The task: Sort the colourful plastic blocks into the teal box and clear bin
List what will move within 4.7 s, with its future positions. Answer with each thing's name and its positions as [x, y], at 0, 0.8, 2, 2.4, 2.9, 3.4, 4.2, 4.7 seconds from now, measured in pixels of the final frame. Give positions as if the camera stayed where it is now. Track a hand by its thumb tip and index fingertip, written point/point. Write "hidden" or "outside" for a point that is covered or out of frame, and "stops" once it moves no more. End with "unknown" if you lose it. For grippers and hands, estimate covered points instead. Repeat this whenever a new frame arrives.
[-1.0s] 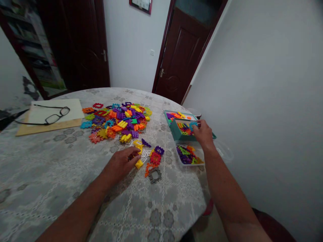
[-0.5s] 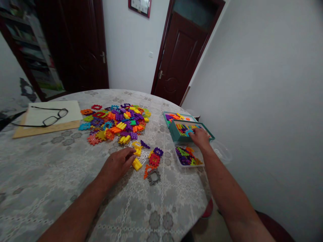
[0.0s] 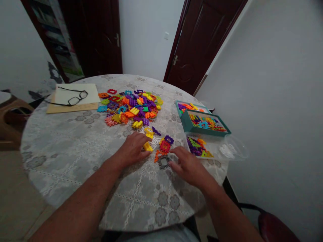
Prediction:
grey square frame block: [164, 161] [163, 146] [161, 146] [158, 150] [147, 134] [148, 135] [147, 136] hidden
purple square frame block: [169, 140] [166, 137] [152, 146] [156, 152] [149, 136] [150, 138] [150, 138] [157, 146]
left hand: [150, 150]/[151, 142] [148, 144]/[151, 141] [158, 150]/[157, 148] [157, 154]/[158, 153] [147, 136]/[148, 134] [150, 140]/[149, 140] [151, 142]/[151, 141] [157, 151]/[158, 148]
right hand: [172, 161]/[170, 153] [162, 148]/[162, 145] [155, 151]/[159, 133] [154, 157]/[154, 138] [162, 149]/[163, 141] [162, 147]/[164, 146] [165, 143]/[162, 141] [159, 154]/[159, 148]

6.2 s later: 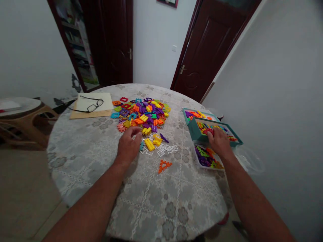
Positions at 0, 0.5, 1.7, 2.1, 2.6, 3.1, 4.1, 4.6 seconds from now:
purple triangle block: [164, 138] [164, 138] [167, 141] [167, 140] [208, 148] hidden hidden hidden
yellow ridged block: [157, 140] [157, 140] [161, 140] [161, 141] [162, 140] [165, 140] [155, 131] [155, 133]
teal square block: [142, 145] [143, 143] hidden hidden hidden hidden [150, 155] [150, 155]
left hand: [141, 133]/[141, 130] [145, 142]/[143, 136] [158, 144]/[160, 138] [160, 144]/[162, 137] [161, 144]/[162, 138] [163, 144]/[165, 138] [156, 132]/[155, 132] [154, 128]/[151, 135]
right hand: [208, 132]/[212, 128] [165, 154]/[165, 140] [167, 146]/[165, 141] [169, 143]/[166, 140] [209, 148]/[205, 144] [193, 147]/[189, 142] [209, 128]/[208, 125] [174, 142]/[172, 135]

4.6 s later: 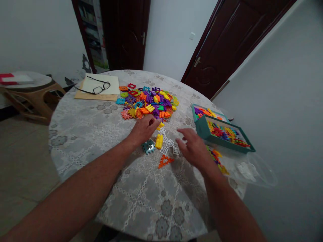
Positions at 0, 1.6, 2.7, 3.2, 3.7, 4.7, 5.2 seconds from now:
yellow ridged block: [159, 141] [170, 136] [171, 144] [169, 144] [173, 142] [203, 119] hidden
yellow ridged block: [160, 126] [163, 128] [177, 136] [181, 137] [187, 134] [218, 99] [208, 105]
yellow ridged block: hidden hidden [151, 120] [153, 124] [166, 130] [201, 114] hidden
left hand: [160, 120]/[155, 127] [165, 131]/[167, 125] [155, 131]/[158, 121] [151, 126]/[157, 123] [167, 131]/[167, 128] [144, 114]/[144, 118] [145, 114]/[145, 118]
right hand: [180, 138]/[178, 131] [171, 135]/[169, 132] [167, 136]/[168, 134] [168, 135]/[166, 133] [175, 130]/[172, 131] [201, 110]/[202, 109] [202, 103]/[205, 104]

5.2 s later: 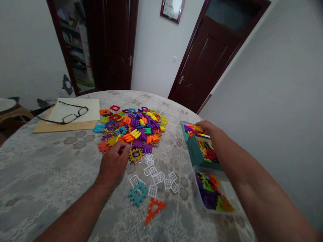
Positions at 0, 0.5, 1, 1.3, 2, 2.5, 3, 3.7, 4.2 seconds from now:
yellow ridged block: [198, 128] [189, 130] hidden hidden hidden hidden hidden hidden hidden
yellow solid square block: hidden hidden hidden hidden [161, 149] [160, 159] hidden hidden [159, 166]
purple ridged block: [147, 149] [147, 149] [147, 149] [147, 149] [147, 149] [147, 149] [144, 157] [149, 154] [141, 138]
orange ridged block: [152, 139] [152, 139] [151, 141] [147, 148] [147, 149] [147, 149] [148, 149] hidden hidden
left hand: [129, 146]/[129, 149] [130, 145]/[130, 149] [130, 147]/[130, 152] [130, 147]/[131, 151] [140, 155]/[138, 153] [140, 154]/[137, 159] [137, 154]/[136, 153] [134, 154]/[136, 153] [134, 154]/[136, 153]

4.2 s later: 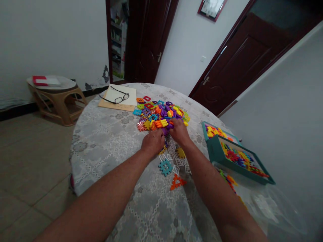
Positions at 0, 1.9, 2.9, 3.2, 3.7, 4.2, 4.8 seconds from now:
purple ridged block: [171, 125] [212, 129] hidden hidden hidden hidden hidden
right hand: [172, 129]/[169, 121] [213, 120]/[217, 119] [165, 128]/[161, 120] [170, 133]/[168, 126] [170, 132]/[171, 129] [170, 133]/[169, 130] [165, 132]/[163, 124]

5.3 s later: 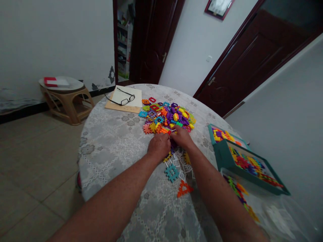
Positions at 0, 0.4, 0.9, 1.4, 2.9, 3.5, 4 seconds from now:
bunch of orange and yellow ridged blocks: [166, 130] [167, 130] [166, 132] [167, 129] [236, 135] hidden hidden
orange square frame block: [158, 128] [158, 128] [158, 128] [158, 128] [158, 128] [158, 128] [164, 134]
left hand: [168, 140]/[169, 141] [165, 137]/[166, 136] [162, 136]/[164, 132] [161, 135]/[165, 135] [164, 134]/[165, 134] [151, 125]/[148, 120] [168, 133]/[166, 128]
right hand: [174, 134]/[171, 130] [169, 132]/[171, 132] [170, 134]/[169, 132] [165, 133]/[165, 128] [240, 131]/[240, 131] [187, 171]/[191, 160] [186, 167]/[189, 156]

